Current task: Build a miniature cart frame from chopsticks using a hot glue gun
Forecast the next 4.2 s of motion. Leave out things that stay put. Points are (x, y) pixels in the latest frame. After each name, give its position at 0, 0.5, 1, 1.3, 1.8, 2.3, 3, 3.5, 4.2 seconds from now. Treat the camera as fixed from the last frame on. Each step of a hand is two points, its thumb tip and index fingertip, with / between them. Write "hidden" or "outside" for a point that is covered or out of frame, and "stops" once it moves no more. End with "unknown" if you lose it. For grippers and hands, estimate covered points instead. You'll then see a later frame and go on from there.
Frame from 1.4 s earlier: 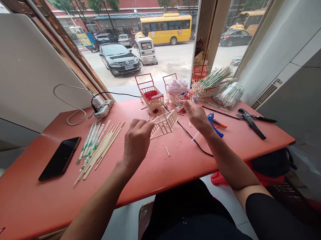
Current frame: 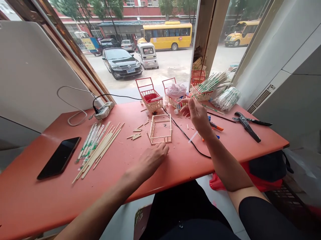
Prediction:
short chopstick piece: hidden hidden hidden hidden (149, 143) (157, 143) (165, 147) (170, 150) (171, 141)
left hand: (160, 152)/(164, 157) (161, 131)/(160, 132) (159, 136)/(159, 135) (158, 135)/(158, 131) (152, 142)/(148, 141) (158, 144)/(157, 144) (161, 141)/(155, 146) (150, 141)/(147, 132) (159, 138)/(156, 141)
right hand: (191, 96)/(179, 103) (155, 149)/(151, 132) (152, 145)/(149, 133) (152, 147)/(150, 130) (169, 132)/(168, 122) (173, 135)/(175, 130) (158, 144)/(159, 140) (169, 148)/(172, 150) (170, 141)/(172, 143)

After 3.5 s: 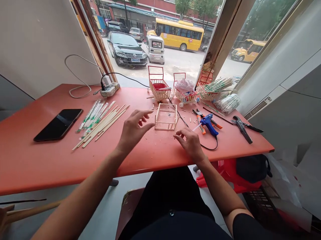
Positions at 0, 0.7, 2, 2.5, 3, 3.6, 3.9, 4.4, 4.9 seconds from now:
wooden chopstick cart frame: (166, 117) (169, 117) (175, 120) (174, 121) (171, 119) stops
short chopstick piece: (175, 136) (176, 129) hidden hidden (174, 137) (170, 140) (170, 139) (159, 139) (161, 141)
left hand: (158, 124)/(156, 115) (165, 124)/(161, 126) (173, 122)/(166, 126) (170, 124)/(163, 128) (157, 122)/(161, 116) (138, 118)/(138, 118) (137, 117)/(136, 117) (161, 140)/(156, 140) (158, 143)/(159, 143)
right hand: (172, 135)/(175, 138) (175, 129)/(175, 131) (177, 124)/(180, 126) (177, 126)/(179, 130) (173, 139)/(174, 144) (169, 141)/(171, 146) (170, 142)/(171, 146) (158, 138)/(159, 142) (161, 142)/(160, 144)

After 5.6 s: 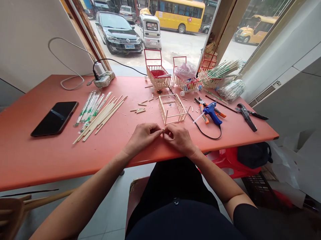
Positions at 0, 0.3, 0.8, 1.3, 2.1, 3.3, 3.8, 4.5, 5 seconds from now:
left hand: (162, 131)/(161, 135) (165, 130)/(161, 133) (165, 131)/(163, 134) (166, 129)/(164, 132) (169, 131)/(161, 133) (170, 133)/(166, 135) (167, 134)/(168, 134) (168, 134)/(168, 137) (167, 130)/(163, 131)

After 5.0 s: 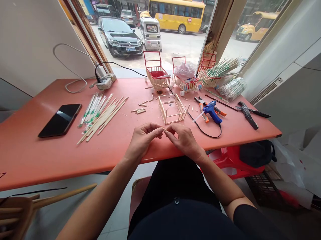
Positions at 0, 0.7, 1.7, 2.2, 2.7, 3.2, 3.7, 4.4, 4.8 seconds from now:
short chopstick piece: hidden (169, 128) hidden hidden (164, 132) hidden hidden (165, 131) (159, 130)
short chopstick piece: hidden (167, 128) hidden hidden (163, 133) hidden hidden (164, 133) (158, 132)
left hand: (166, 129)/(163, 130) (168, 131)/(167, 128) (171, 129)/(169, 131) (170, 129)/(167, 133) (165, 129)/(166, 132) (165, 131)/(166, 134) (164, 132)/(166, 135) (162, 129)/(162, 126) (169, 135)/(173, 124)
right hand: (164, 132)/(166, 135) (168, 127)/(171, 130) (168, 131)/(171, 136) (164, 134)/(165, 138) (162, 135)/(164, 140) (163, 133)/(164, 136) (163, 134)/(166, 138) (163, 133)/(164, 138) (164, 134)/(167, 139)

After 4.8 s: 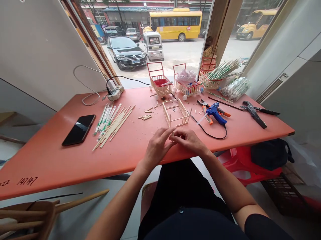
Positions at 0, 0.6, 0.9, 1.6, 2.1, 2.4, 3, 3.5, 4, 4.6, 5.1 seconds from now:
short chopstick piece: (164, 135) (155, 134) (150, 133) (145, 138) (148, 131) (150, 127) hidden hidden hidden hidden (149, 136)
short chopstick piece: (163, 136) (154, 135) (149, 134) (144, 138) (147, 132) (149, 128) hidden hidden hidden hidden (148, 136)
short chopstick piece: (150, 109) (150, 109) (150, 109) (144, 114) (139, 118) (143, 125) (148, 128) hidden hidden (150, 128) (150, 128)
left hand: (174, 139)/(177, 128) (172, 144)/(171, 128) (140, 107)/(143, 105) unknown
right hand: (169, 137)/(172, 143) (161, 140)/(168, 145) (148, 137)/(152, 141) (143, 141)/(150, 145) (150, 127)/(152, 132) (148, 130)/(150, 130) (147, 129)/(150, 131) (145, 130)/(150, 134) (147, 132)/(150, 136) (150, 136)/(150, 138) (148, 137)/(150, 139)

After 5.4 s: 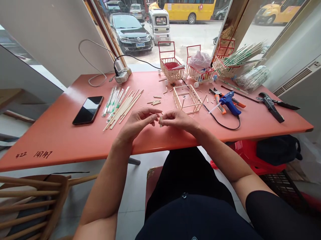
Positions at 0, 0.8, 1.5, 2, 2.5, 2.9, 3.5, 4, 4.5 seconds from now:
short chopstick piece: (160, 122) (163, 120) (163, 119) (163, 119) (163, 119) (164, 118) (178, 123) (176, 131) (176, 134)
short chopstick piece: (160, 122) (162, 120) (162, 119) (162, 120) (162, 118) (163, 118) (177, 124) (175, 131) (175, 135)
left hand: (161, 117)/(162, 113) (165, 125)/(165, 118) (166, 124)/(164, 110) (154, 112)/(150, 104) (141, 106)/(143, 106) (144, 108)/(146, 107) (159, 114)/(162, 115) (160, 97)/(162, 100) (156, 94)/(155, 96)
right hand: (158, 123)/(160, 126) (161, 123)/(164, 126) (161, 119)/(164, 124) (161, 120)/(165, 123) (161, 119)/(164, 122) (161, 119)/(163, 122) (176, 124)/(176, 129) (175, 133)/(177, 138) (175, 135)/(178, 140)

